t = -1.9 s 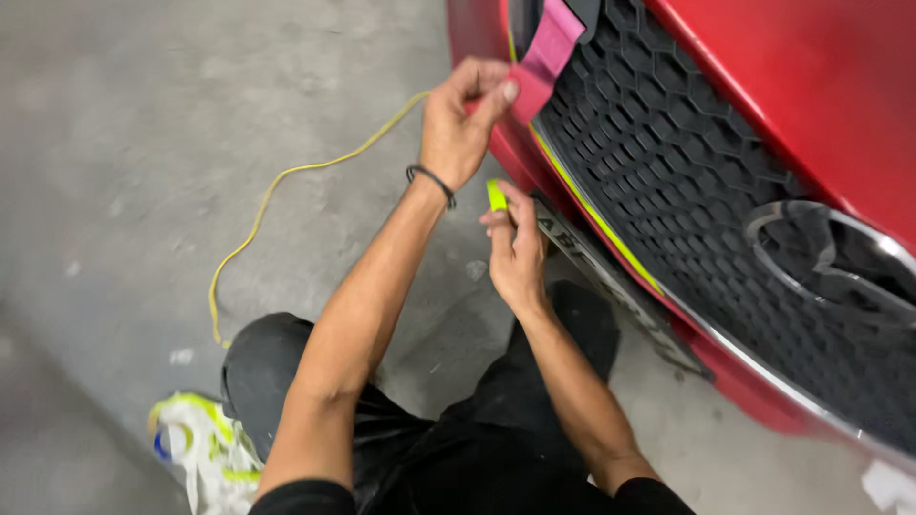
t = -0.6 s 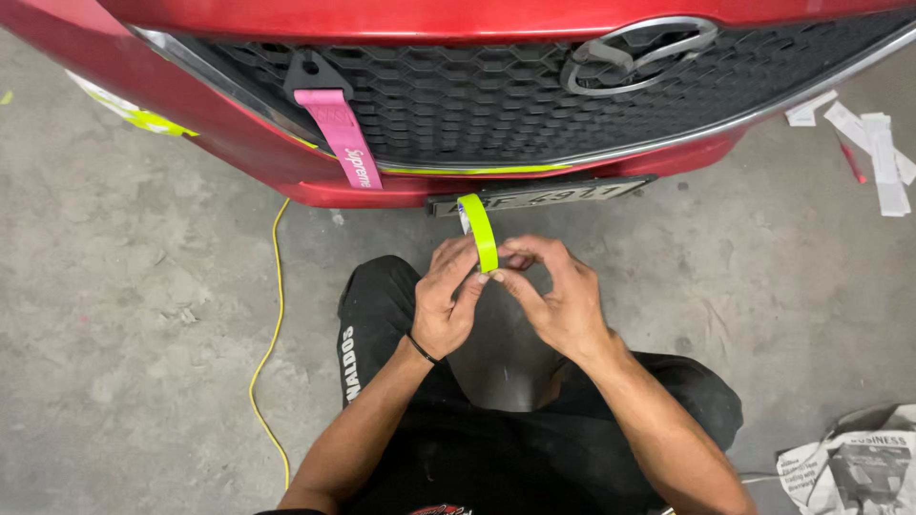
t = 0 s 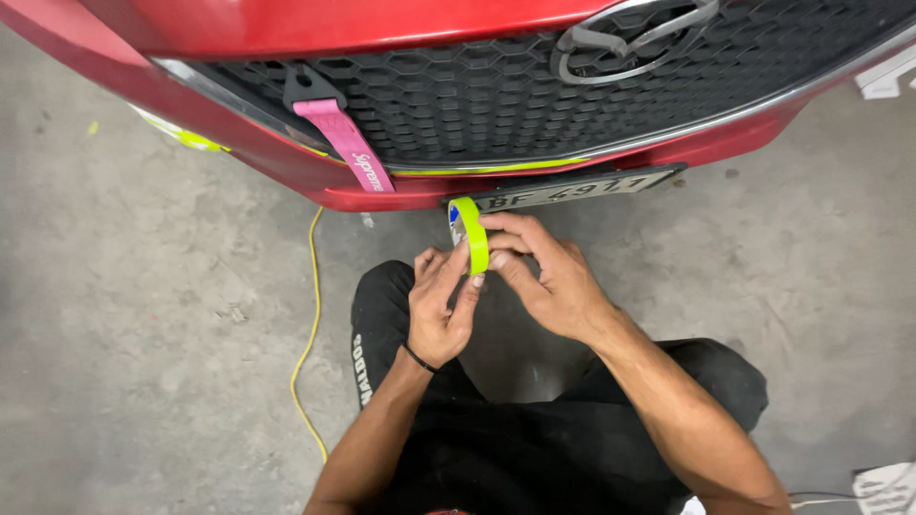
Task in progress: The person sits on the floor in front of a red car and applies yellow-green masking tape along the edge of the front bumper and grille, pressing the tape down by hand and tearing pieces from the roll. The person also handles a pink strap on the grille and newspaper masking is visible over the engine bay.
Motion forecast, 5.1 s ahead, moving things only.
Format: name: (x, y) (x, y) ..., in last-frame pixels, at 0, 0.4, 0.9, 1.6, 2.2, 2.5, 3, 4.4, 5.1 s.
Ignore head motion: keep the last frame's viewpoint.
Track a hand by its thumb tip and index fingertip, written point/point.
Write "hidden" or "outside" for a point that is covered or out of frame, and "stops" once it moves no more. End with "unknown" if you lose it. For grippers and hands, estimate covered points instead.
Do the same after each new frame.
roll of yellow-green masking tape: (468, 235) (465, 237) (464, 235) (429, 287) (404, 337) (391, 338) (388, 335) (378, 285) (381, 412)
strip of yellow-green masking tape: hidden hidden hidden hidden hidden hidden hidden (490, 356) (468, 322)
left hand: (478, 279)/(471, 240) (474, 280)/(476, 253) (473, 280)/(468, 239) (415, 299)/(423, 287) (435, 358)/(431, 350) (422, 358)/(420, 346) (402, 366)/(401, 348) (402, 325)/(394, 321) (353, 264)/(338, 262)
right hand: (495, 260)/(489, 218) (487, 259)/(491, 227) (473, 264)/(479, 232) (466, 291)/(457, 269) (434, 335)/(434, 321) (415, 338)/(406, 312) (412, 328)/(419, 319) (449, 325)/(449, 316) (461, 318)/(466, 318)

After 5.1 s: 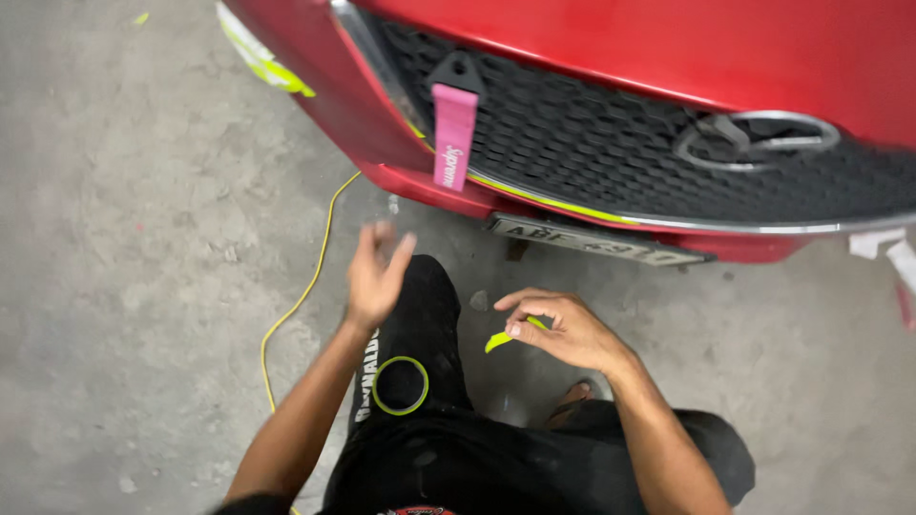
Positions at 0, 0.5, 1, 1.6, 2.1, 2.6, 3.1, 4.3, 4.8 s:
pink tow strap: (452, 137) (449, 152) (447, 158) (441, 159) (446, 149) (431, 150) (432, 128) (445, 119) (440, 121)
strip of yellow-green masking tape: (512, 335) (509, 325) (507, 325) (517, 294) (498, 198) (488, 186) (513, 181) (513, 150) (498, 169)
left hand: (408, 243)/(391, 235) (437, 188)/(414, 160) (427, 221)/(446, 197) (437, 214)/(436, 205) (443, 193)/(430, 201) (417, 210)/(431, 182) (438, 152)/(429, 155) (446, 128)/(453, 123) (442, 129)/(441, 136)
right hand: (509, 329)/(509, 330) (505, 326)/(507, 324) (503, 325)/(504, 321) (511, 315)/(513, 290) (467, 191)/(501, 176) (453, 179)/(484, 169) (480, 179)/(520, 162) (471, 139)/(516, 128) (490, 169)/(499, 156)

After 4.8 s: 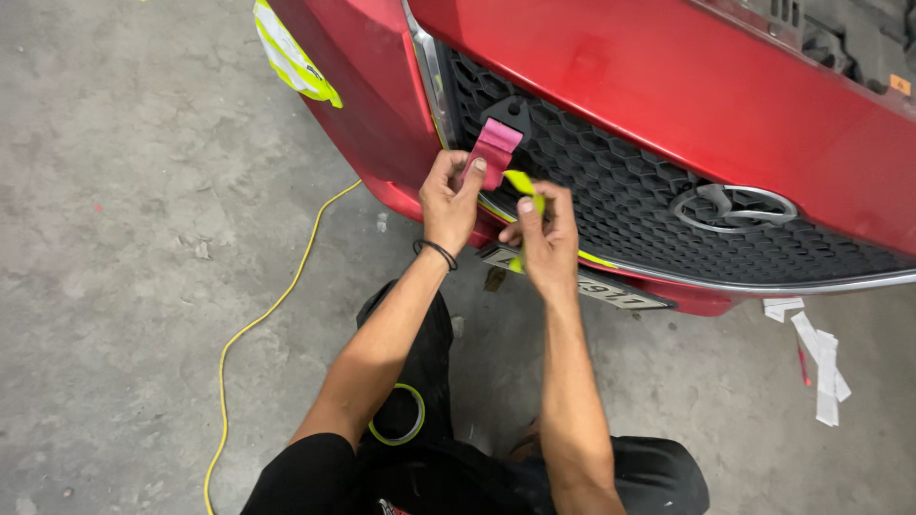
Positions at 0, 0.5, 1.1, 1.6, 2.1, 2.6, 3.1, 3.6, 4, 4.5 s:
strip of yellow-green masking tape: (532, 202) (483, 161) (490, 161) (493, 171) (489, 161) (494, 164) (510, 181) (508, 171) (487, 166) (481, 159)
left hand: (480, 160)/(476, 166) (480, 166)/(477, 167) (473, 145)/(480, 163) (472, 155)/(480, 172) (468, 152)/(486, 157) (460, 154)/(472, 158) (486, 157)/(493, 167) (484, 157)/(495, 168) (472, 160)/(475, 172) (484, 169)/(485, 187)
right hand: (527, 201)/(533, 191) (482, 163)/(491, 165) (482, 162)/(495, 159) (497, 185)/(533, 162) (502, 165)/(508, 159) (504, 169)/(513, 163) (510, 195)/(525, 196) (529, 167)/(538, 171) (499, 157)/(510, 158) (501, 164)/(496, 172)

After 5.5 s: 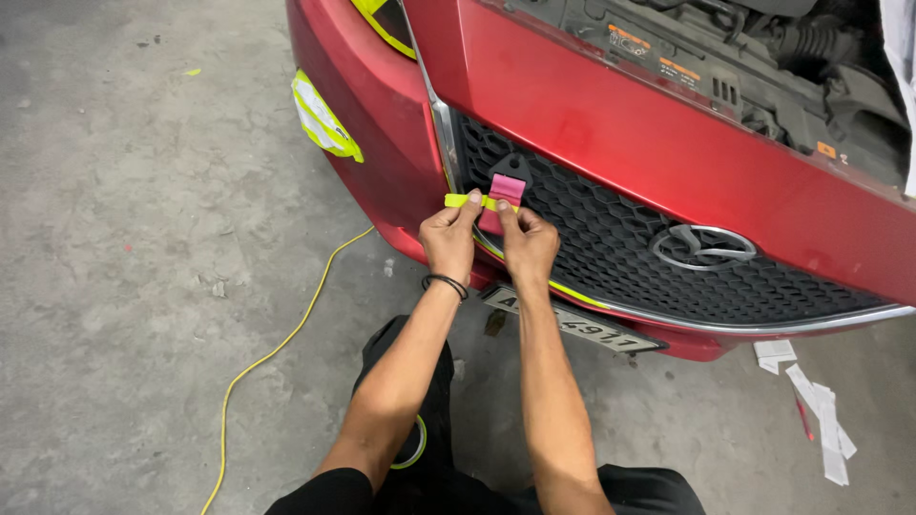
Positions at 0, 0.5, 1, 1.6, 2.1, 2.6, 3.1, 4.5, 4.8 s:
roll of yellow-green masking tape: (408, 442) (408, 442) (408, 442) (408, 442) (408, 442) (408, 442) (408, 442) (428, 420) (423, 420)
strip of yellow-green masking tape: (471, 202) (498, 206) (502, 207) (489, 212) (491, 213) (496, 216) (491, 215) (490, 205) (490, 205)
left hand: (475, 197)/(480, 207) (494, 238)/(496, 215) (482, 211)/(483, 200) (481, 213)/(482, 196) (476, 215)/(482, 204) (489, 211)/(488, 220) (485, 214)/(486, 219) (390, 376)/(397, 363) (468, 249)/(446, 209)
right hand: (503, 203)/(503, 220) (505, 215)/(499, 214) (497, 232)/(536, 209) (492, 232)/(499, 236) (515, 220)/(518, 224) (518, 225)/(516, 223) (499, 227)/(505, 216) (422, 467)/(433, 446) (423, 466)/(433, 448)

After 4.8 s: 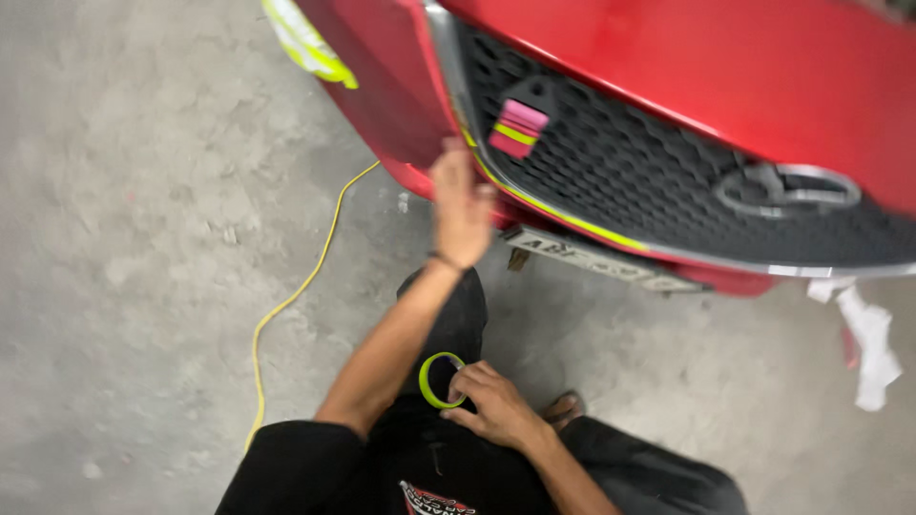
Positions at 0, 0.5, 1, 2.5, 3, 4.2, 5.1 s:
roll of yellow-green masking tape: (444, 381) (435, 376) (521, 361) (698, 349) (842, 364) (845, 391) (901, 391)
left hand: (488, 188)/(461, 143) (481, 164)/(458, 119) (505, 192)/(468, 145) (701, 340)/(718, 330) (843, 348)/(867, 339) (838, 378)/(863, 381) (890, 382)/outside
right hand: (447, 418)/(456, 399) (447, 408)/(457, 392) (528, 380)/(532, 365) (680, 358)/(672, 339) (816, 386)/(821, 378) (802, 382)/(783, 380) (825, 396)/(829, 387)

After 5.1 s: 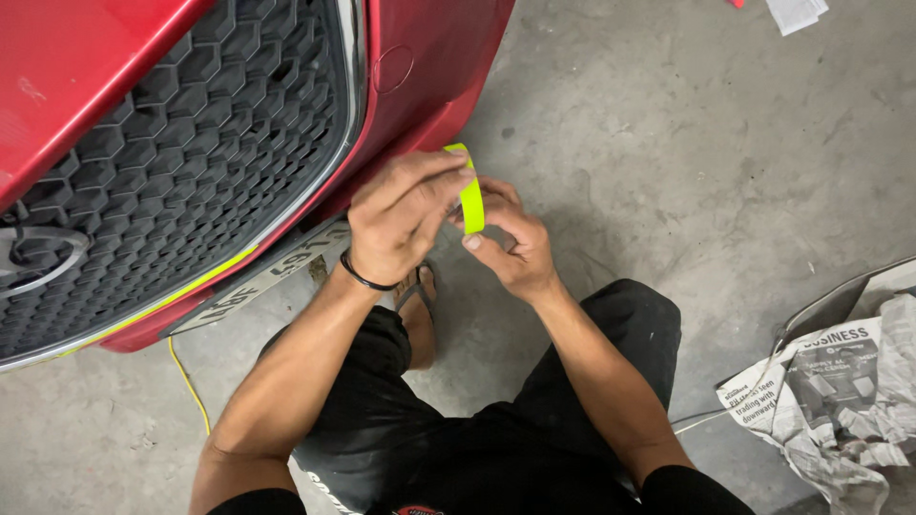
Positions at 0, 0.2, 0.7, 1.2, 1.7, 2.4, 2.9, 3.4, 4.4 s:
roll of yellow-green masking tape: (465, 190) (470, 194) (477, 189) (456, 184) (465, 186) (483, 174) (480, 181) (456, 185) (519, 216)
left hand: (451, 189)/(462, 169) (464, 206)/(474, 189) (453, 179)/(464, 158) (441, 157)/(440, 148) (438, 164)/(447, 148) (461, 181)/(465, 149) (461, 203)/(460, 185) (441, 210)/(443, 192) (508, 250)/(521, 205)
right hand: (466, 239)/(460, 225) (468, 244)/(464, 226) (483, 229)/(467, 228) (468, 227)/(457, 219) (473, 231)/(463, 222) (468, 215)/(466, 209) (458, 217)/(461, 202) (431, 219)/(437, 213) (546, 198)/(530, 190)

